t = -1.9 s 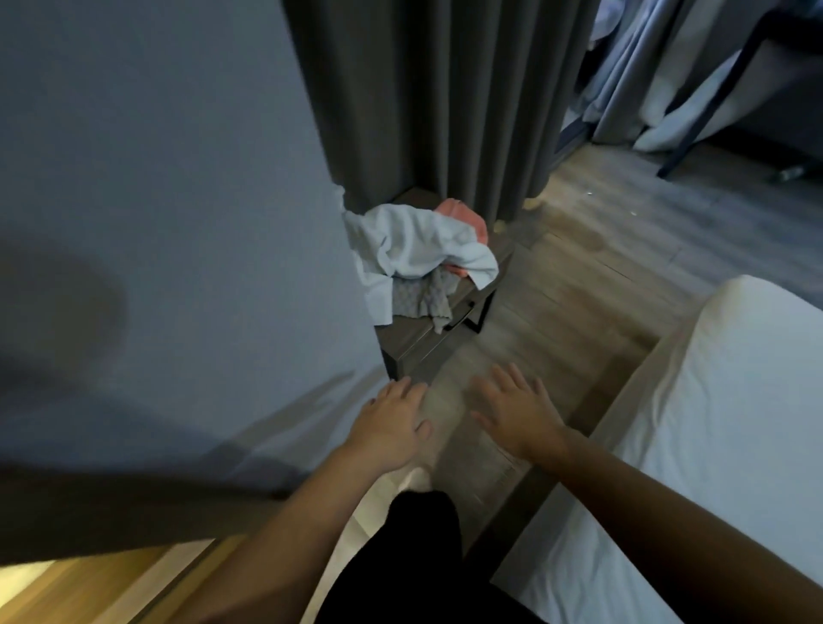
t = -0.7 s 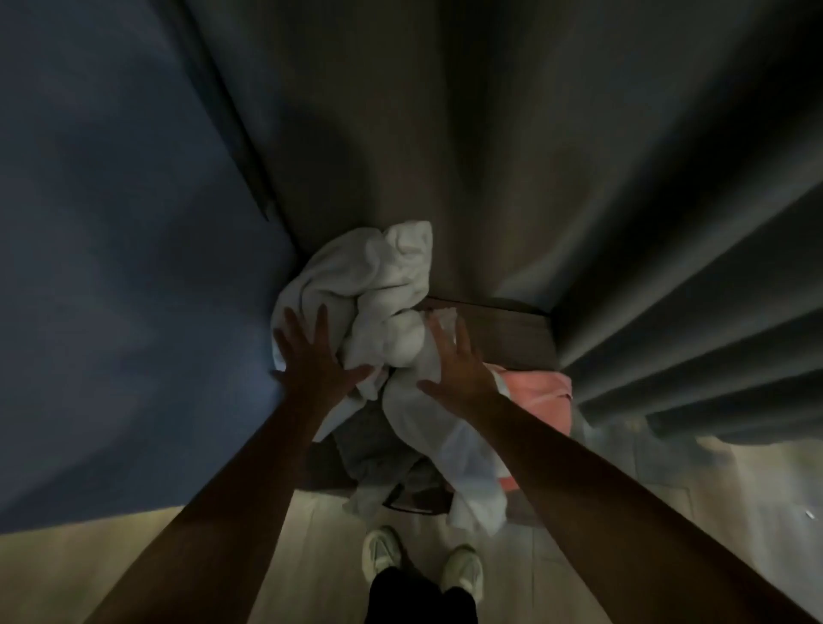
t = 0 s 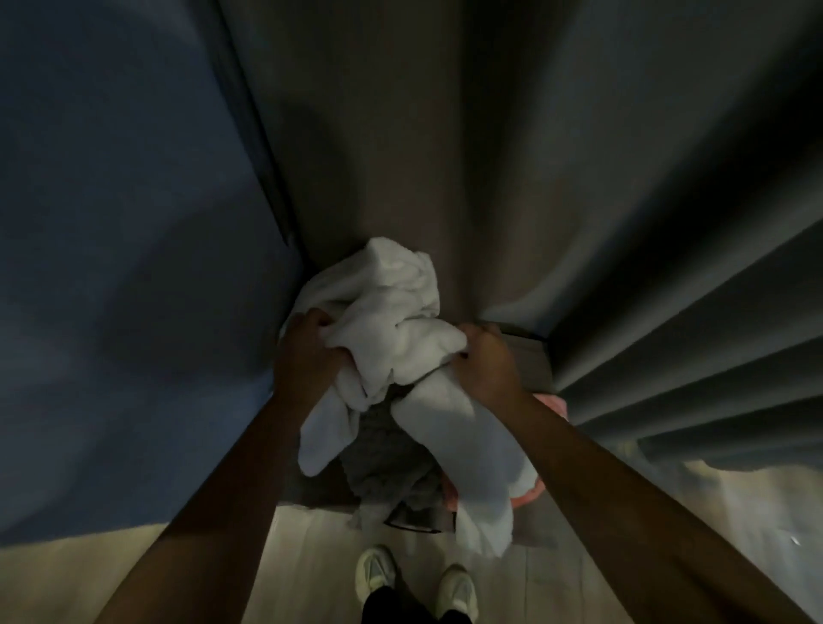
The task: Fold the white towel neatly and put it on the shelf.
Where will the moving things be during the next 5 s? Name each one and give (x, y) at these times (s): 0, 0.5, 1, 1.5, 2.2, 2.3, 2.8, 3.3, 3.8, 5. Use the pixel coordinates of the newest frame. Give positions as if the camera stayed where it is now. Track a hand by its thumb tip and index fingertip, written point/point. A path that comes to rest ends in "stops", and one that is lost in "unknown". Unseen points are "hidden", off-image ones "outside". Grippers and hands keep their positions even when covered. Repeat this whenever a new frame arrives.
white towel: (396, 354) (441, 374) outside outside outside outside outside outside outside outside
left hand: (347, 350)/(335, 332) (364, 317)/(340, 279) outside unknown
right hand: (458, 347)/(453, 337) (563, 302)/(547, 295) (666, 505)/(693, 518) outside outside outside outside outside outside outside

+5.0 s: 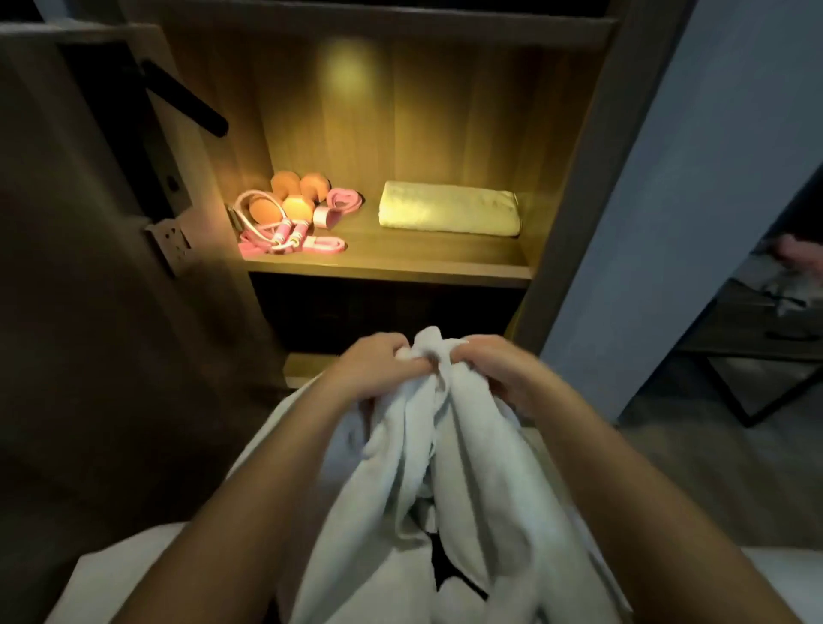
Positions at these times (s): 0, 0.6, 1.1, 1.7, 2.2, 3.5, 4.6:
white towel: (431, 482) (410, 461) (412, 454) (414, 436) (404, 423) (400, 396) (383, 376)
left hand: (438, 357)/(412, 366) (383, 350)/(381, 341) (409, 343)/(408, 349) (363, 352)/(368, 356) (336, 396)/(338, 389) (392, 330)/(389, 321) (377, 303)/(376, 266)
right hand: (454, 360)/(443, 363) (436, 329)/(429, 344) (435, 337)/(418, 310) (471, 325)/(464, 325) (442, 339)/(434, 341) (408, 319)/(398, 308) (421, 290)/(405, 292)

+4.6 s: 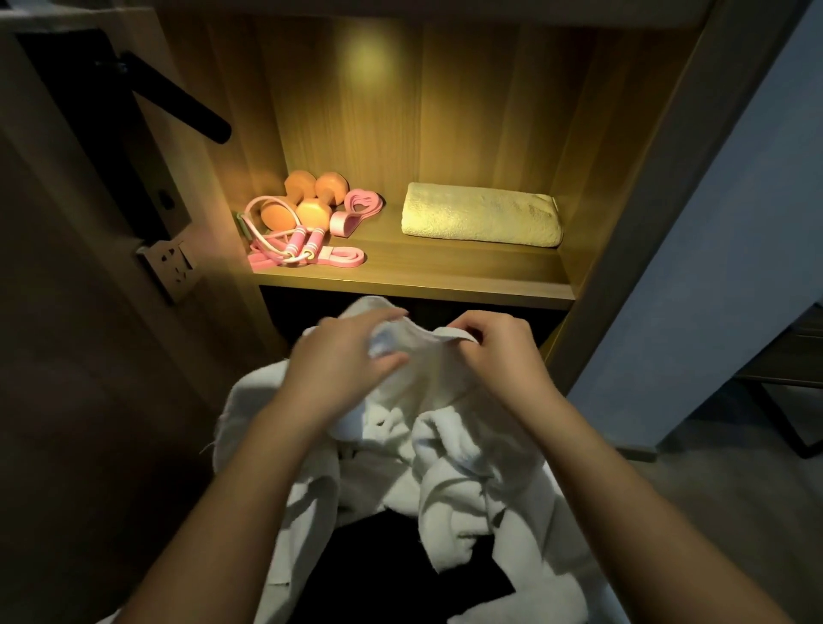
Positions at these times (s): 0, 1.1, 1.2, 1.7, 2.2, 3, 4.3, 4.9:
white towel: (411, 444) (406, 431) (404, 435) (417, 424) (435, 442) (423, 413) (435, 433) (415, 412)
left hand: (406, 354)/(404, 306) (336, 321)/(334, 336) (359, 331)/(359, 320) (372, 311)/(369, 320) (470, 355)/(464, 321) (360, 306)/(350, 317) (452, 325)/(454, 309) (402, 310)/(384, 325)
right hand: (458, 335)/(438, 336) (493, 354)/(463, 344) (490, 353)/(460, 342) (495, 341)/(462, 329) (492, 337)/(463, 321) (536, 337)/(500, 324) (502, 332)/(477, 331) (533, 332)/(496, 292)

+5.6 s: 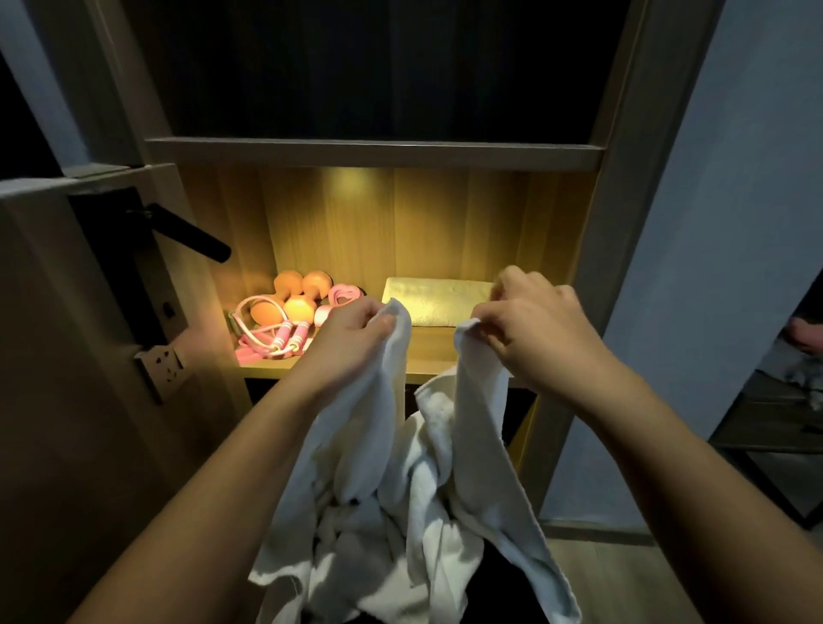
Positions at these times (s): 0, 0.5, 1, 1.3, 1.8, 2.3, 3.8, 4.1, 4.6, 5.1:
white towel: (405, 482) (405, 506) (401, 513) (403, 517) (404, 512) (418, 428) (468, 317) (473, 311) (479, 293) (484, 346)
left hand: (390, 319)/(394, 331) (381, 389)/(395, 398) (384, 413)/(398, 411) (391, 423)/(408, 417) (398, 408)/(411, 401) (447, 283)/(425, 286) (421, 241)/(419, 245) (418, 316)/(407, 323) (384, 179)/(400, 182) (376, 242)/(379, 258)
right hand: (468, 325)/(465, 330) (402, 389)/(396, 405) (395, 407)/(404, 433) (401, 409)/(407, 429) (411, 411)/(409, 402) (428, 205)/(432, 221) (537, 34)/(531, 68) (537, 20)/(527, 47) (643, 16)/(628, 52) (554, 126)/(548, 162)

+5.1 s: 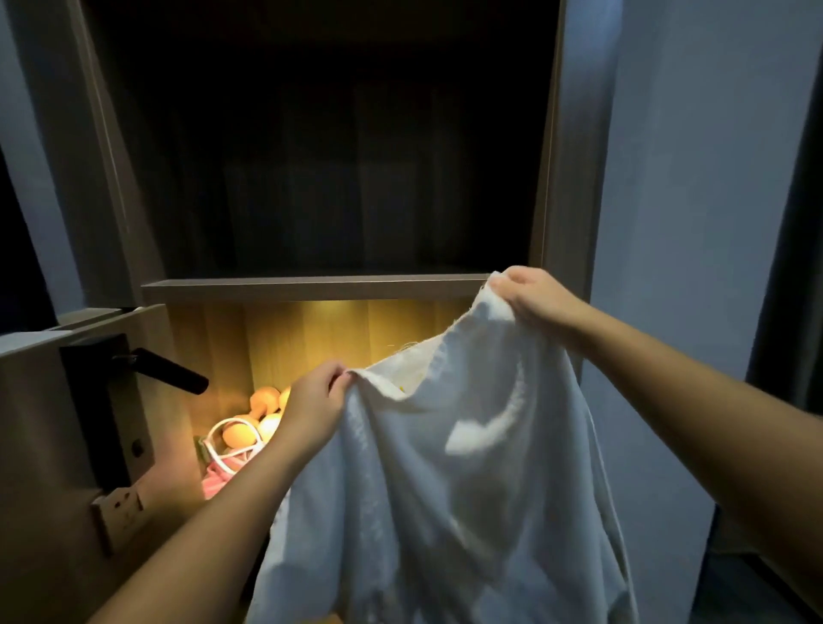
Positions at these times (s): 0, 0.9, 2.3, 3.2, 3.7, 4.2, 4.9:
white towel: (450, 470) (426, 523) outside outside outside outside outside
left hand: (346, 371)/(349, 386) (350, 455)/(354, 454) outside outside outside outside outside
right hand: (487, 276)/(488, 301) (431, 394)/(432, 395) outside outside outside outside outside

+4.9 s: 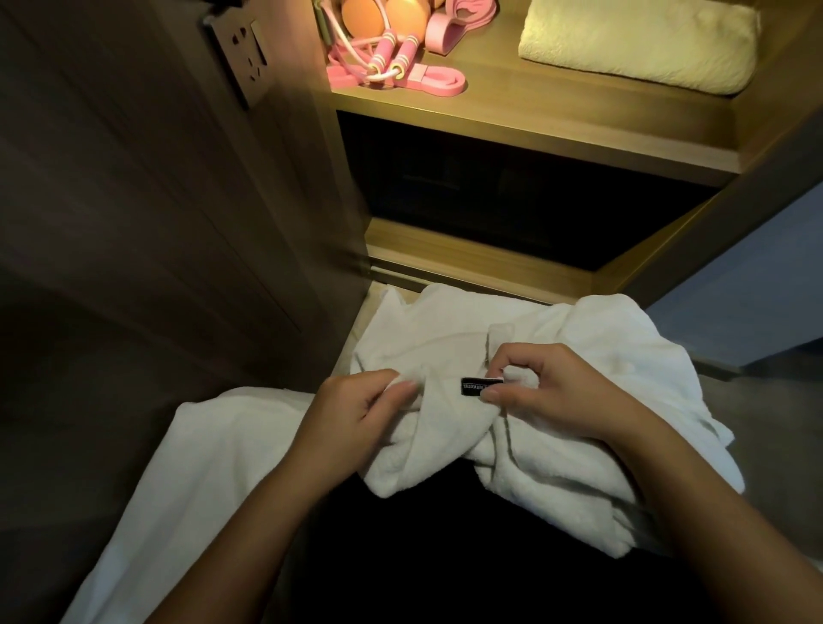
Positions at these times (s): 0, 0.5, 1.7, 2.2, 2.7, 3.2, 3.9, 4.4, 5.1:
white towel: (521, 418) (527, 395) (528, 391) (529, 390) (533, 395) (530, 405) (581, 270) (597, 129) (627, 185)
left hand: (414, 376)/(412, 400) (395, 341)/(394, 336) (430, 376)/(427, 355) (441, 378)/(436, 366) (444, 380)/(440, 373) (434, 367)/(433, 375) outside outside outside
right hand: (482, 389)/(491, 388) (476, 337)/(496, 351) (443, 375)/(442, 359) (447, 366)/(450, 372) (442, 377)/(448, 373) (540, 357)/(548, 380) outside outside outside

